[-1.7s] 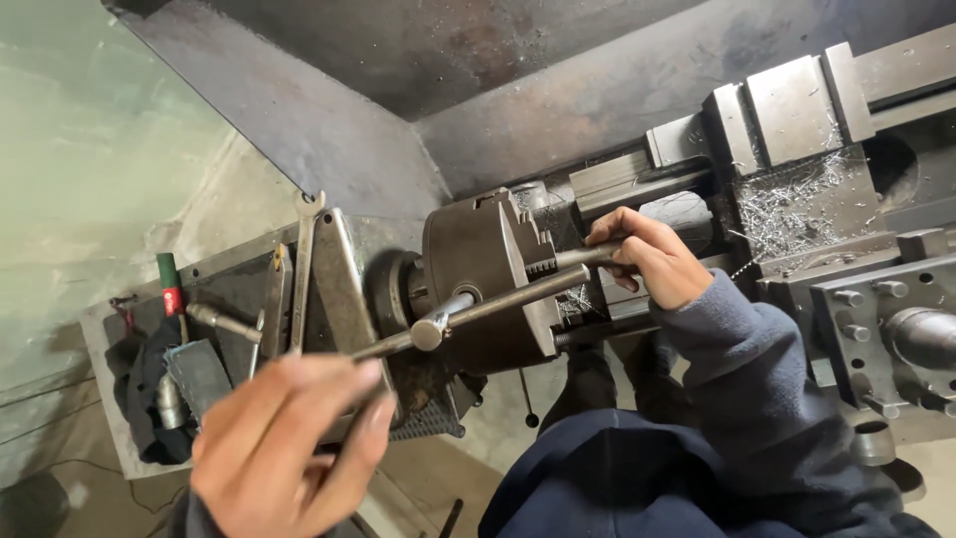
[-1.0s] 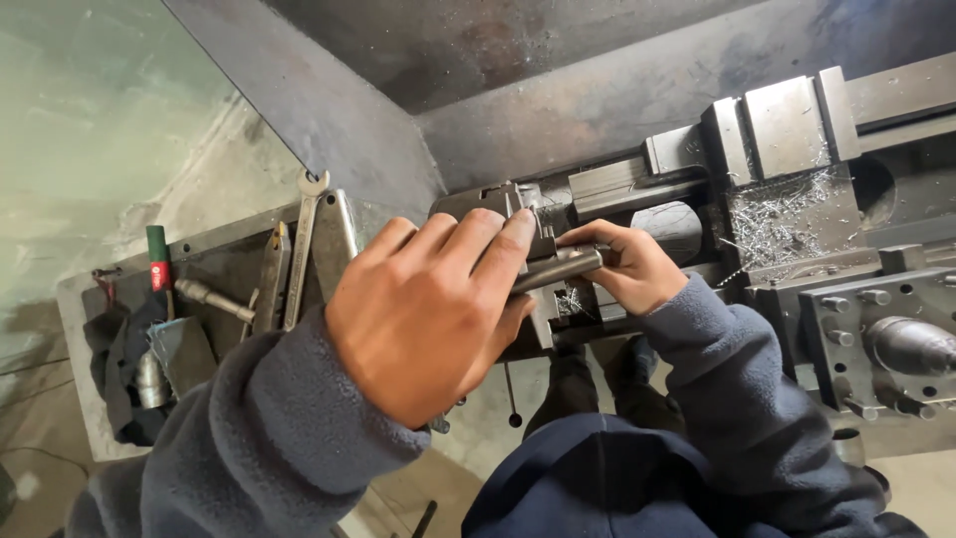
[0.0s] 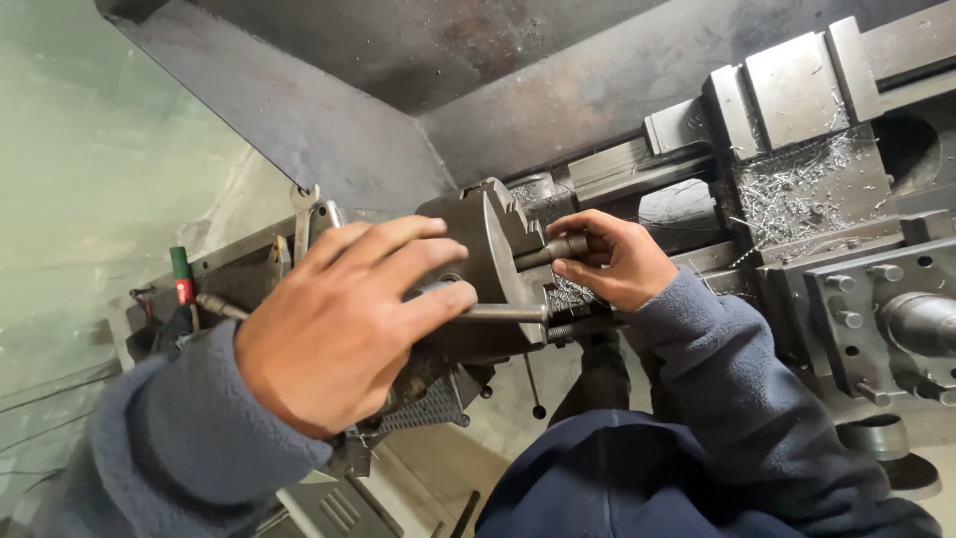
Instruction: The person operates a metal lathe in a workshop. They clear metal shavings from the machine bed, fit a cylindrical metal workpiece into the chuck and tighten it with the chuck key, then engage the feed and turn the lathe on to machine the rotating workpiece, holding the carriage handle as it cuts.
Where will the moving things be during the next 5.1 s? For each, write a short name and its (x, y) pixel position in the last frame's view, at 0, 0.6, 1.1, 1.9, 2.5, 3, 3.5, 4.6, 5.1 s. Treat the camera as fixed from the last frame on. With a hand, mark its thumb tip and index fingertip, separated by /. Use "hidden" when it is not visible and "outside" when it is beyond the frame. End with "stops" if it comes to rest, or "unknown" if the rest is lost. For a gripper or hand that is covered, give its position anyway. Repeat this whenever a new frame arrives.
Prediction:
T-handle chuck key: (441, 306) (409, 313) (408, 234) (459, 250) (451, 222) (453, 169) (300, 252) (244, 379) (244, 379)
round lathe chuck: (478, 272) (478, 272) (478, 272) (478, 272) (478, 272) (478, 272) (509, 267) hidden hidden
left hand: (393, 333)/(459, 287) (414, 346)/(384, 308) (412, 284)/(366, 255) (387, 236)/(379, 233) (401, 220)/(397, 213) (455, 171)/(429, 156) (261, 358)/(273, 301) (527, 402)/(519, 414) (502, 412)/(493, 418)
right hand: (556, 270)/(550, 237) (416, 400)/(398, 277) (422, 250)/(342, 223) (436, 266)/(421, 221) (431, 236)/(424, 185) (442, 258)/(396, 197) (437, 311)/(437, 234) unknown

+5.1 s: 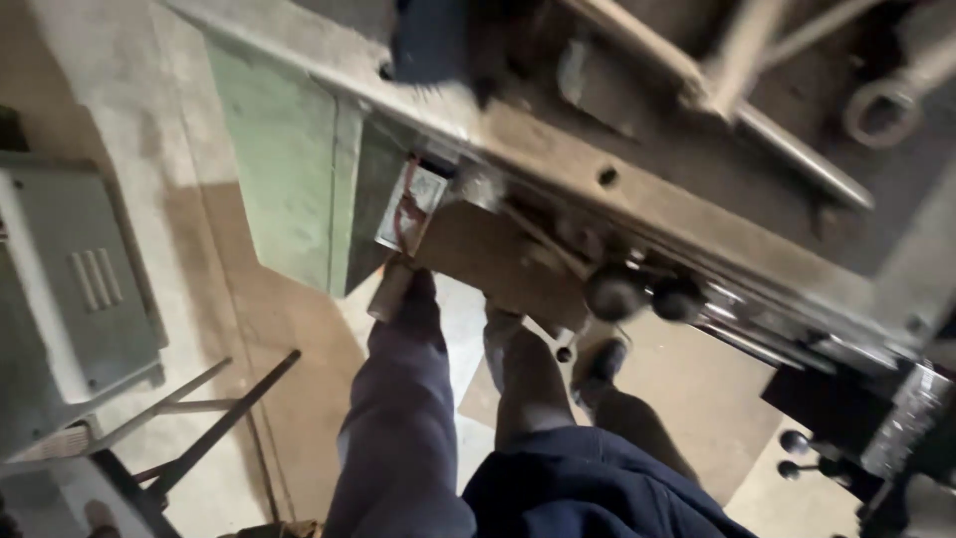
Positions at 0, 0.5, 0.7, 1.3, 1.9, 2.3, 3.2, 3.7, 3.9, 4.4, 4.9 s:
thin ball-tipped control lever: (568, 348) (540, 297) (557, 276) stops
lathe carriage: outside outside outside outside (879, 269) (895, 266) (840, 226) (789, 255) (830, 255) (918, 241) (918, 241)
carriage crank handle: hidden hidden (820, 423) (843, 417) (818, 415) (832, 422) (801, 390) (827, 401) (840, 407) (880, 424) outside
left hand: (435, 296)/(415, 298) (519, 316)/(492, 302) (524, 296)/(495, 279) (558, 412)/(550, 408) (565, 370)/(559, 368) (578, 376)/(572, 374) (743, 424)/(728, 420) outside outside outside outside

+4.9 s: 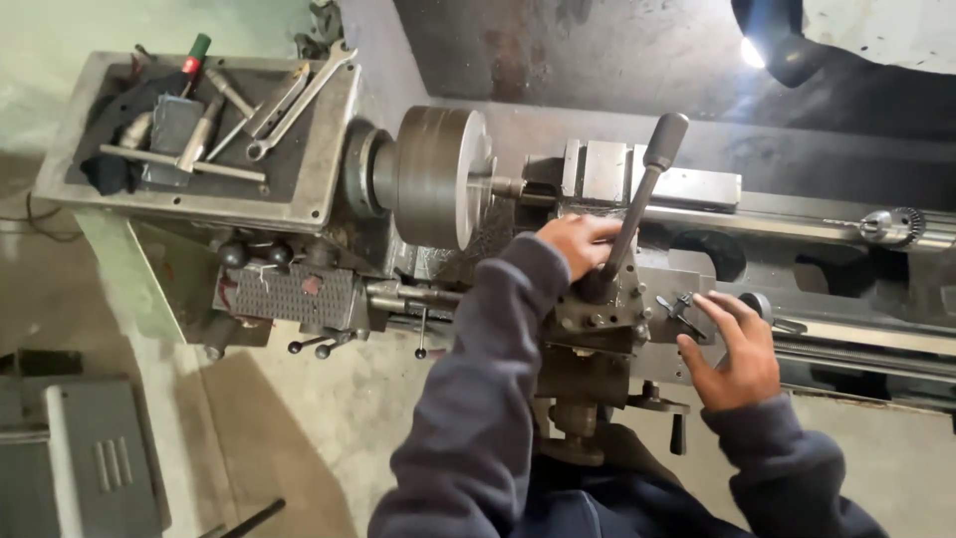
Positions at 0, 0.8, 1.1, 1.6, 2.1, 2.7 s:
long tool post locking handle: (639, 205) (639, 205) (639, 205) (685, 248) (659, 323) (628, 351)
left hand: (617, 243)/(631, 227) (571, 286)/(552, 261) (585, 323)/(558, 299) (817, 213)/(760, 119) (760, 411)/(740, 406) (611, 442)/(613, 421)
right hand: (679, 337)/(695, 297) (671, 318)/(689, 277) (672, 316)/(692, 275) (683, 318)/(687, 278) (681, 322)/(721, 282) (717, 466)/(712, 462)

